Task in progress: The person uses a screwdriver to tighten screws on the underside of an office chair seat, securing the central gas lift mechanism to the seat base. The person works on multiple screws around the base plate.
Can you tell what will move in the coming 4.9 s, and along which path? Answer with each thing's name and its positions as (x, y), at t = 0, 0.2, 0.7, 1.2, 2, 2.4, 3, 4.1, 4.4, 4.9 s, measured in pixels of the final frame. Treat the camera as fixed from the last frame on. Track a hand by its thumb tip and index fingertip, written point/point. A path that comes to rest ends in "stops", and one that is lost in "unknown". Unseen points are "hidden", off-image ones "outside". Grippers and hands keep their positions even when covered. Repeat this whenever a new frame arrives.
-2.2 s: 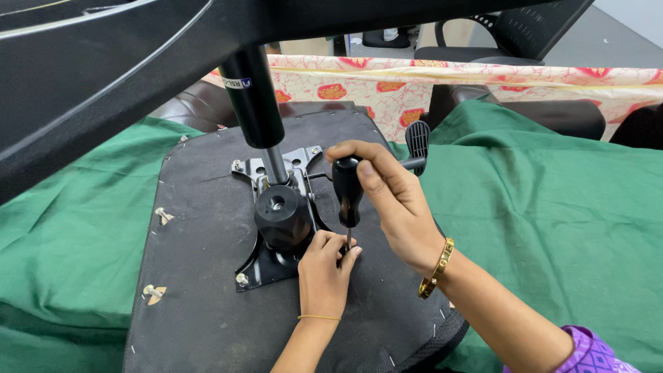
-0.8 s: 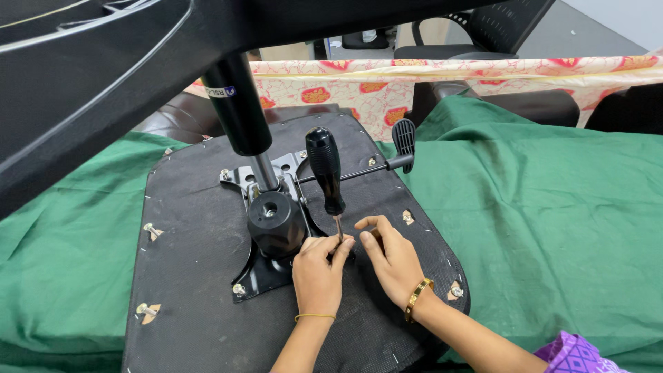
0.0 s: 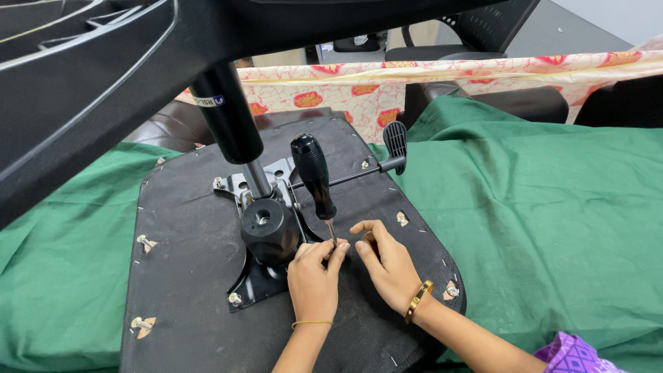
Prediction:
black-handled screwdriver: (321, 197) (322, 195) (323, 199) (322, 199) (328, 204) (329, 202) (333, 197) (347, 197) stops
left hand: (346, 243)/(342, 243) (346, 244)/(342, 243) (344, 246)/(340, 243) (345, 248)/(339, 245) (348, 252)/(340, 249) stops
right hand: (361, 243)/(358, 232) (369, 234)/(361, 229) (414, 172)/(369, 176) (305, 214)/(329, 182) (309, 216)/(321, 189) (317, 218)/(331, 190) (321, 210)/(324, 190) (331, 208)/(331, 194) (337, 205)/(341, 181) (335, 212)/(338, 188)

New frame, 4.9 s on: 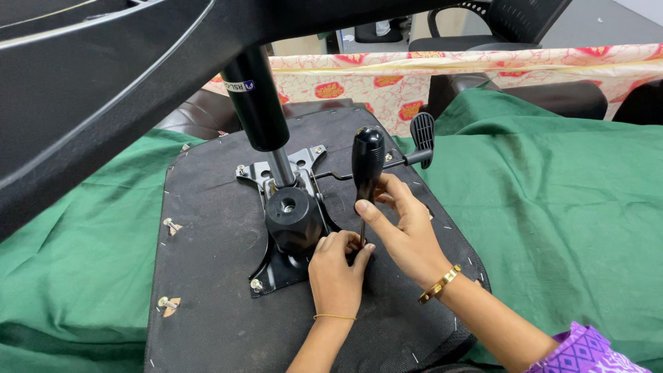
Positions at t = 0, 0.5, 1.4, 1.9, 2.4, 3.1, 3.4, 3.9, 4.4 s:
left hand: (372, 246)/(359, 246) (371, 245)/(361, 246) (370, 246)/(364, 237) (370, 247)/(362, 243) (368, 247)/(362, 240) (368, 246)/(359, 243) (367, 246)/(361, 240) (357, 256)/(363, 233) (362, 247)/(363, 235)
right hand: (359, 204)/(362, 180) (357, 209)/(364, 183) (358, 208)/(361, 184) (355, 211)/(355, 191) (357, 200)/(360, 176) (363, 200)/(360, 176) (358, 191)/(363, 161) (365, 177)/(374, 110) (358, 160)/(354, 125)

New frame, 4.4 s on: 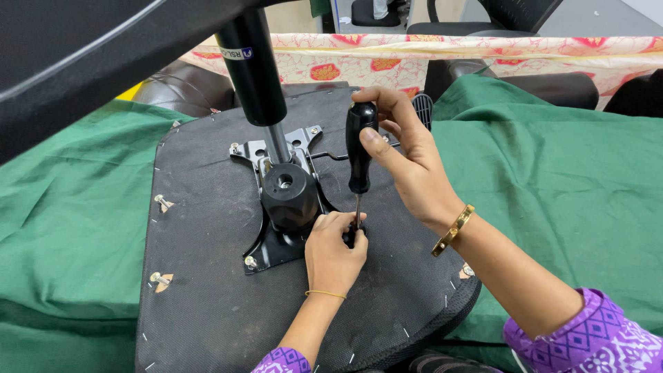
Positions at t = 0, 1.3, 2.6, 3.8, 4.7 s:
black-handled screwdriver: (359, 169) (355, 173) (359, 168) (394, 167) (386, 168)
right hand: (362, 136)/(359, 100) (342, 133)/(337, 114) (365, 122)/(349, 100) (386, 136)/(398, 104) (374, 141)/(383, 107)

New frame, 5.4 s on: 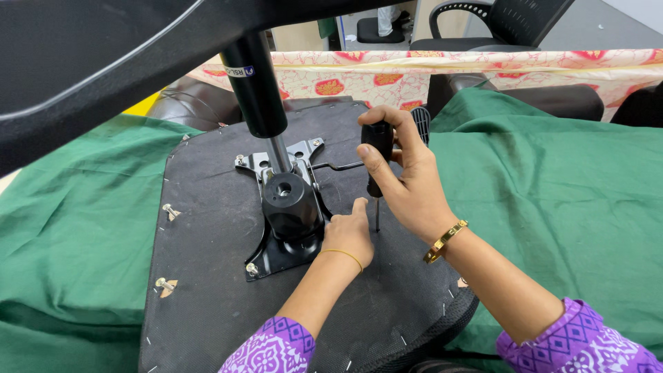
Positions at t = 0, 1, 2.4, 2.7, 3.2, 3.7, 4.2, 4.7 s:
black-handled screwdriver: (376, 178) (385, 171) (403, 178) (401, 183) (461, 183) (390, 238) (380, 244) (380, 244)
black chair adjustment lever with paddle: (423, 140) (423, 140) (423, 140) (423, 140) (423, 140) (423, 140) (423, 140) (413, 155)
left hand: (360, 237)/(360, 199) (360, 242)/(357, 224) (358, 250)/(353, 233) (363, 251)/(360, 237) (363, 251)/(345, 226) (276, 277)/(265, 273) (291, 246)/(234, 236) (321, 218)/(269, 200)
right hand: (360, 152)/(367, 122) (373, 142)/(387, 108) (397, 154)/(416, 120) (386, 155)/(412, 129) (474, 121)/(488, 110) (383, 217)/(386, 198) (359, 199)/(356, 180) (337, 182)/(355, 176)

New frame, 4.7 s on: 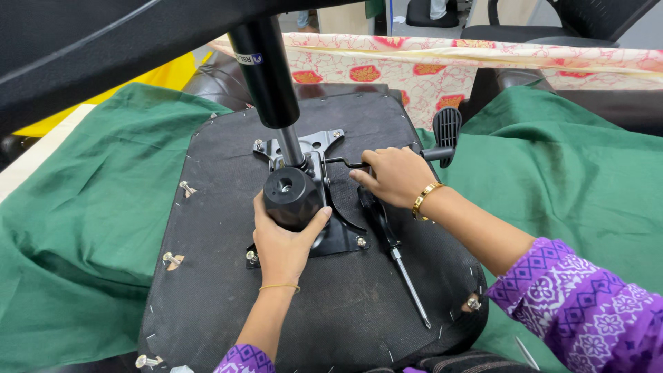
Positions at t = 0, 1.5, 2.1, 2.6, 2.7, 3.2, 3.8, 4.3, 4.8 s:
black-handled screwdriver: (387, 236) (387, 236) (387, 236) (387, 236) (387, 236) (387, 236) (386, 243) (399, 247) (400, 247)
black chair adjustment lever with paddle: (433, 154) (441, 162) (443, 162) (444, 164) (446, 164) (441, 169) (443, 175) stops
left hand: (329, 209)/(280, 185) (227, 150)/(238, 132) (323, 118)/(309, 133) (326, 116)/(314, 135) (328, 116)/(316, 135) (330, 119)/(314, 135) (248, 175)/(250, 172) (293, 258)/(238, 251) (290, 252)/(224, 253)
right hand: (353, 174)/(373, 169) (350, 173)/(372, 177) (352, 178)/(378, 178) (350, 172)/(377, 175) (349, 169)/(375, 170) (352, 178)/(374, 177) (368, 233)/(365, 203) (381, 233)/(380, 198) (383, 234)/(381, 199)

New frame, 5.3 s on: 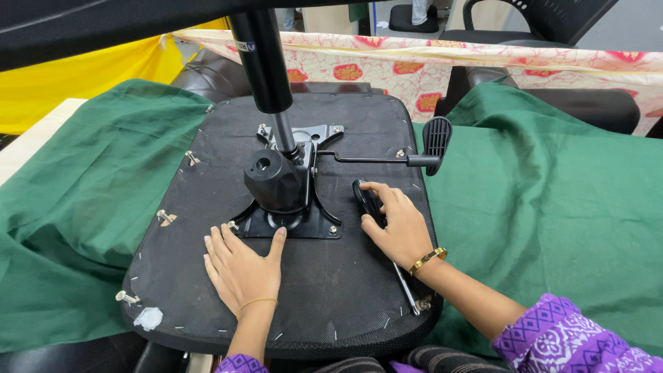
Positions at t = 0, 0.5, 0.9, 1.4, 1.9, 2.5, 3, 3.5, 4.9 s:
black-handled screwdriver: (382, 232) (382, 231) (380, 230) (378, 228) (374, 225) (374, 227) (377, 220) (403, 189) (420, 246)
silver bolt: (333, 230) (333, 230) (333, 230) (333, 230) (335, 229) (337, 229) (352, 229) stops
left hand: (285, 230)/(220, 226) (246, 223)/(231, 229) (245, 224)/(232, 235) (278, 230)/(250, 226) (341, 230)/(333, 228) (334, 219)/(323, 223) (327, 240)/(319, 231) (387, 271)/(376, 244) (435, 304)/(415, 295)
right hand: (365, 219)/(365, 187) (362, 218)/(358, 184) (362, 215)/(359, 182) (360, 214)/(357, 182) (359, 215)/(357, 182) (358, 215)/(357, 182) (364, 205)/(370, 174) (398, 157)/(401, 129) (463, 203)/(422, 187)

